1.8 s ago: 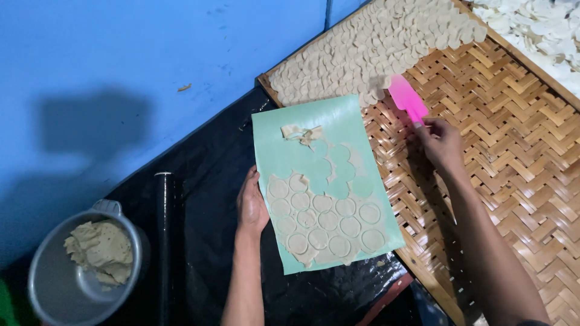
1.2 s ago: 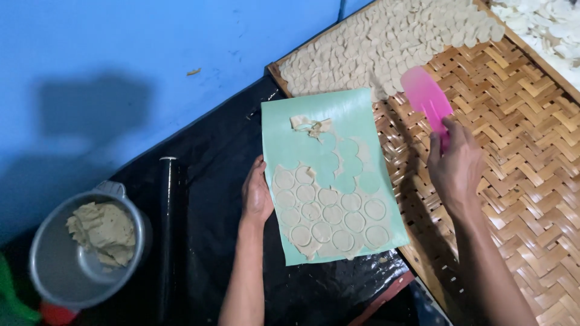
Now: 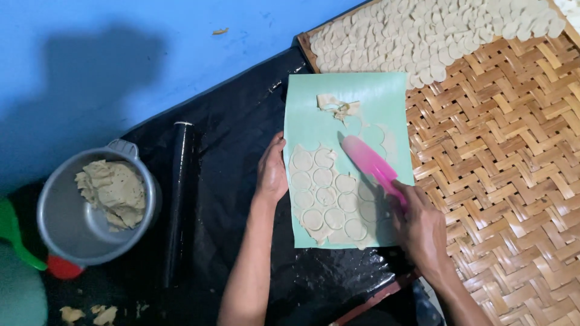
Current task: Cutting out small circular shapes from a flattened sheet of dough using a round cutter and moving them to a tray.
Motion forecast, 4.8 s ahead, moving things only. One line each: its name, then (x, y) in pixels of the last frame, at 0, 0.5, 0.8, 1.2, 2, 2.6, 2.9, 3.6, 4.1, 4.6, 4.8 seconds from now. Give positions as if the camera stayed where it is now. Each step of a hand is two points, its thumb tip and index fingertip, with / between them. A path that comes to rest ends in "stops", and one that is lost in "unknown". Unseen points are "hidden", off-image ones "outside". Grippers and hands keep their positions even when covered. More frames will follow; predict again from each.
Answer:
mint green plastic sheet: (349, 161) (350, 162) (349, 161) (349, 161) (350, 161) (352, 161) (352, 159) (352, 161) (340, 143) (335, 139) (333, 137)
pink plastic spatula: (376, 169) (349, 173) (349, 173) (348, 172) (341, 175) (348, 166) (435, 128) (491, 94) (402, 163) (433, 194) (433, 192)
round dough disc: (303, 160) (303, 160) (303, 160) (303, 160) (304, 160) (310, 150) (403, 95) (467, 69) hidden hidden hidden
left hand: (282, 141)/(293, 129) (282, 143)/(293, 131) (282, 143)/(293, 131) (282, 142)/(294, 130) (283, 141)/(294, 129) (283, 141)/(292, 129) (286, 138)/(297, 127) (286, 138)/(298, 128) (273, 134)/(284, 122) (268, 130)/(278, 117) (267, 130)/(276, 118)
right hand: (390, 203)/(393, 183) (368, 203)/(368, 185) (367, 202)/(368, 184) (368, 203)/(367, 185) (361, 200)/(360, 184) (371, 195)/(364, 189) (440, 160)/(439, 152) (491, 119)/(504, 110) (422, 193)/(427, 180) (448, 227)/(459, 213) (449, 225)/(458, 212)

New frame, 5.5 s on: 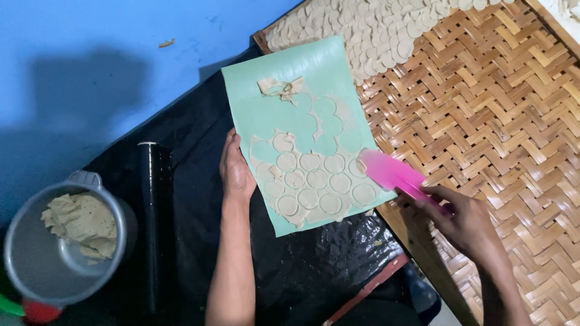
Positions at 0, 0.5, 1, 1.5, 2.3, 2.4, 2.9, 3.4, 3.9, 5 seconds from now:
pink plastic spatula: (401, 177) (432, 114) (448, 63) (393, 119) (379, 174) (378, 175) (368, 175) (447, 85) (458, 56) (326, 154)
round dough disc: (360, 167) (405, 88) (432, 37) hidden hidden hidden hidden hidden hidden hidden
round dough disc: (334, 164) (334, 164) (334, 164) (334, 164) (334, 164) (334, 164) (330, 165) (423, 58) (437, 33) hidden
right hand: (422, 201)/(429, 188) (444, 146)/(442, 139) (448, 87)/(457, 81) (409, 148)/(415, 130) (399, 201)/(403, 186) (398, 200)/(402, 186) (396, 196)/(389, 191) (452, 111)/(457, 106) (459, 79)/(468, 74) (351, 182)/(344, 159)

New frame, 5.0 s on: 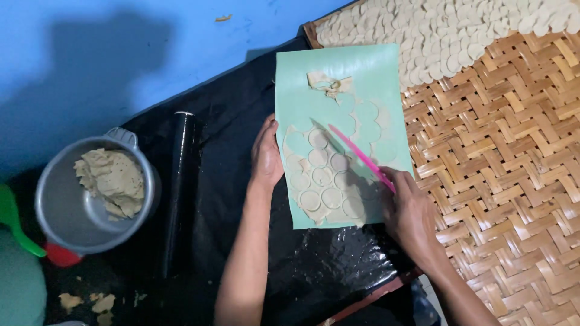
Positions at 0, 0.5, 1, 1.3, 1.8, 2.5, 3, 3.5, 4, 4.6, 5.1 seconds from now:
pink plastic spatula: (364, 159) (346, 167) (346, 166) (346, 165) (350, 164) (347, 164) (364, 150) (372, 145) (364, 144) (387, 142) (376, 145)
right hand: (385, 193)/(383, 169) (363, 188)/(371, 194) (362, 187)/(369, 190) (364, 186)/(370, 190) (369, 184)/(375, 187) (365, 184)/(372, 188) (380, 174)/(383, 175) (385, 173)/(390, 172) (382, 174)/(385, 161) (397, 171)/(405, 160) (393, 173)/(398, 157)

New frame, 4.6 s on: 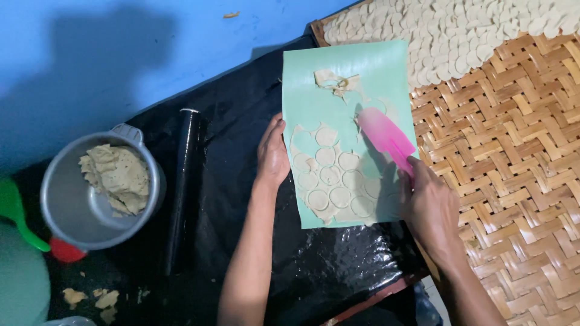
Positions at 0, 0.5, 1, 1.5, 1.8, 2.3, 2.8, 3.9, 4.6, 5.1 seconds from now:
pink plastic spatula: (392, 142) (381, 145) (368, 147) (390, 141) (495, 116) (534, 75) (541, 87) (394, 169) (404, 185) (392, 182)
round dough disc: (325, 137) (325, 137) (328, 135) (356, 122) (475, 82) (517, 43) hidden hidden hidden hidden
right hand: (402, 172)/(410, 160) (398, 174)/(404, 158) (385, 170)/(388, 157) (412, 173)/(406, 167) (494, 150)/(497, 143) (530, 101)/(533, 99) (533, 125)/(550, 113) (414, 202)/(413, 183) (429, 215)/(429, 196) (422, 211)/(419, 193)

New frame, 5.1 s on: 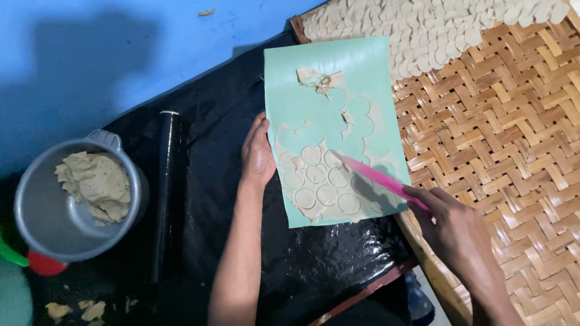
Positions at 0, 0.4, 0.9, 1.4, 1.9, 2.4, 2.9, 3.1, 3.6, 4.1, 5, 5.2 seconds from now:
pink plastic spatula: (381, 179) (380, 181) (392, 177) (378, 164) (386, 152) (518, 76) (531, 60) (545, 62) (362, 160) (362, 169) (345, 155) (355, 143)
round dough disc: (333, 158) (333, 158) (333, 158) (335, 159) (349, 137) (498, 43) (509, 35) hidden hidden hidden hidden hidden
round dough disc: (311, 155) (311, 155) (311, 155) (311, 155) (311, 155) (311, 155) (311, 155) (311, 155) (311, 155) (311, 155) (306, 153) (315, 132)
right hand: (411, 206)/(408, 188) (411, 203)/(402, 187) (425, 204)/(417, 189) (408, 192)/(403, 172) (409, 185)/(405, 173) (511, 106)/(521, 100) (530, 91)/(542, 81) (539, 105)/(550, 93) (381, 192)/(380, 168) (396, 187)/(385, 171) (376, 173)/(374, 165) (381, 168)/(376, 163)

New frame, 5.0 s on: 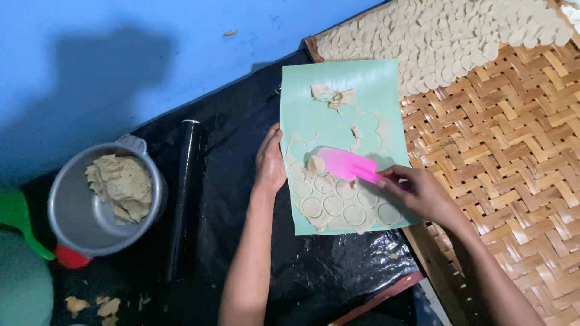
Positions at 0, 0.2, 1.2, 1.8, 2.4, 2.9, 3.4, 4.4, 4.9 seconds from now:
mint green plastic sheet: (345, 149) (345, 148) (346, 152) (344, 150) (356, 142) (385, 156) (387, 177) (363, 178) (361, 178)
pink plastic spatula: (353, 167) (363, 155) (539, 71) (470, 135) (361, 201) (425, 198) (468, 177) (388, 143) (393, 161)
round dough disc: (315, 165) (325, 145) (523, 47) hidden hidden hidden hidden hidden hidden
left hand: (279, 132)/(289, 121) (279, 131)/(288, 121) (283, 131)/(292, 121) (280, 135)/(289, 125) (313, 174)/(312, 156) (327, 200)/(331, 189) (316, 142)/(336, 140) (304, 145)/(307, 152) (303, 145)/(306, 149)
right hand: (385, 184)/(383, 176) (390, 179)/(385, 174) (536, 97)/(544, 94) (459, 174)/(469, 171) (343, 222)/(342, 208) (371, 213)/(368, 226) (448, 218)/(448, 218) (399, 169)/(407, 163) (410, 185)/(418, 178)

